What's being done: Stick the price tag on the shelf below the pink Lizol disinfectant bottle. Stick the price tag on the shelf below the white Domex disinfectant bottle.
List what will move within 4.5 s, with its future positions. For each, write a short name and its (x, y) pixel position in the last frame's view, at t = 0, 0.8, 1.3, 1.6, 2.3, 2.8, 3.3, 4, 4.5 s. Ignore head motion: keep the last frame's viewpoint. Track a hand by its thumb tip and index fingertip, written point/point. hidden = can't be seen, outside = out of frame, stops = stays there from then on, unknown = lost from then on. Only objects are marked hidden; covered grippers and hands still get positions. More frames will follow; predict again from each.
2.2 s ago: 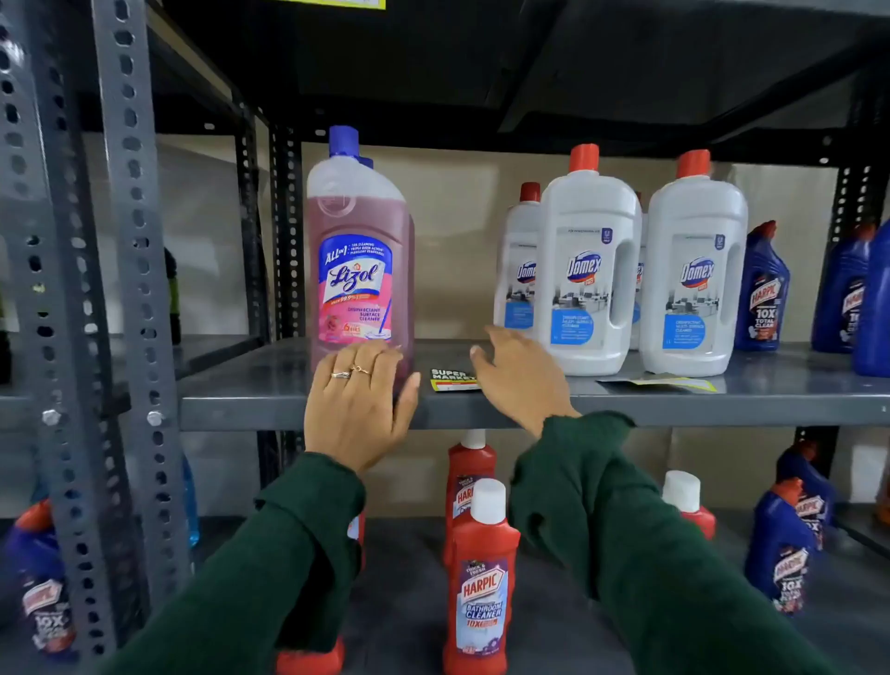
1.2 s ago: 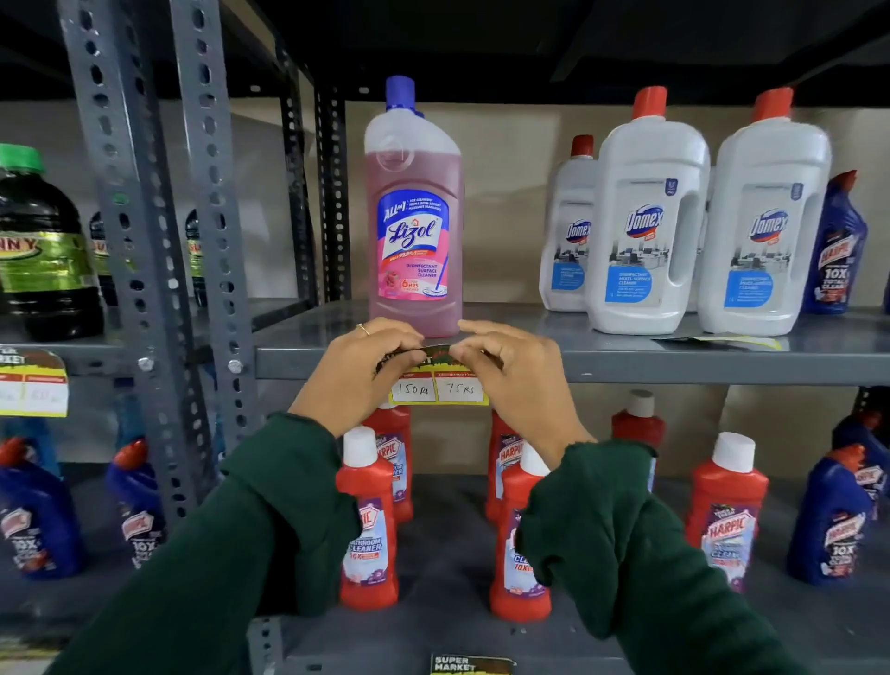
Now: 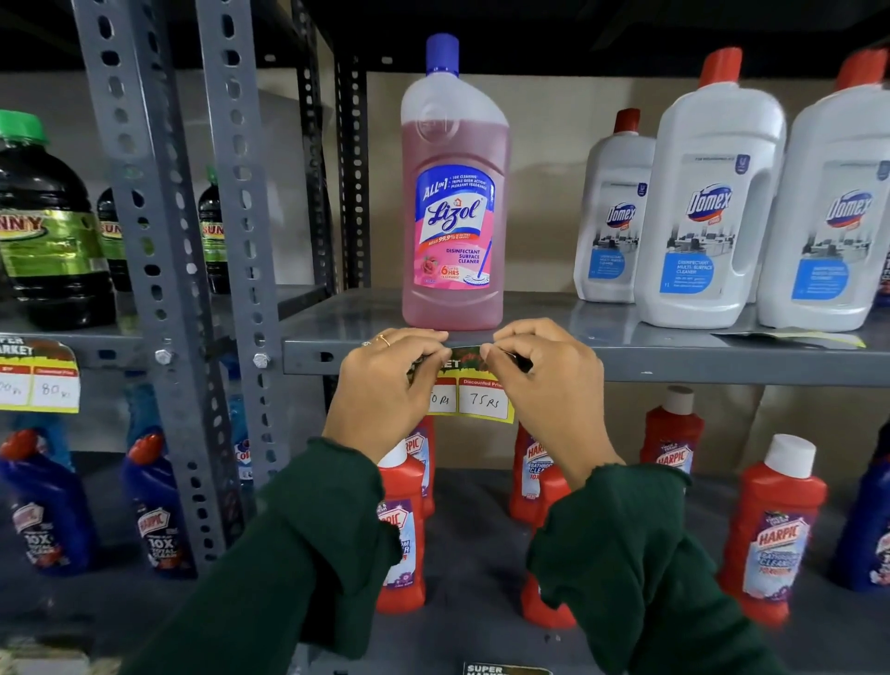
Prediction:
yellow price tag marked 200/160: (793, 338) (793, 338) (793, 338) (793, 338) (757, 343) (818, 375) (804, 408) (779, 383) (768, 387)
left hand: (437, 350)/(439, 347) (446, 337)/(440, 336) (411, 341)/(428, 327) (389, 370)/(430, 333) (729, 341)/(696, 356) (813, 331)/(772, 319) (787, 377)/(784, 387) (774, 341)/(769, 349) (800, 339)/(771, 340)
right hand: (489, 346)/(489, 353) (472, 344)/(508, 339) (506, 337)/(508, 338) (531, 351)/(520, 335) (787, 322)/(781, 323) (845, 350)/(831, 322) (851, 376)/(838, 378) (840, 355)/(836, 359) (821, 351)/(813, 345)

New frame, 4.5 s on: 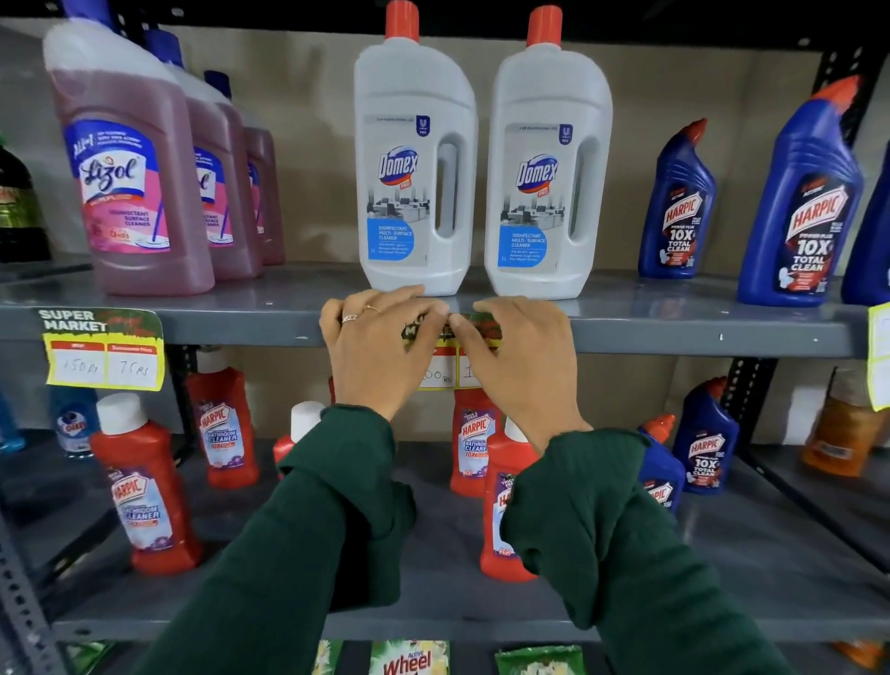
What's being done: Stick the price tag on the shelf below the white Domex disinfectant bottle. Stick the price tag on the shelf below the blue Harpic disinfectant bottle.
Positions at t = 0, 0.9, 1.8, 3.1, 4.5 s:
yellow price tag marked 200/160: (452, 353) (457, 349) (420, 349) stops
yellow price tag marked 120/100: (879, 356) (879, 356) outside outside outside
left hand: (440, 304)/(440, 306) (385, 304)/(399, 255) (789, 333)/(758, 317) (871, 329)/(865, 324) (848, 331)/(842, 327)
right hand: (462, 316)/(480, 311) (509, 325)/(485, 301) outside outside outside

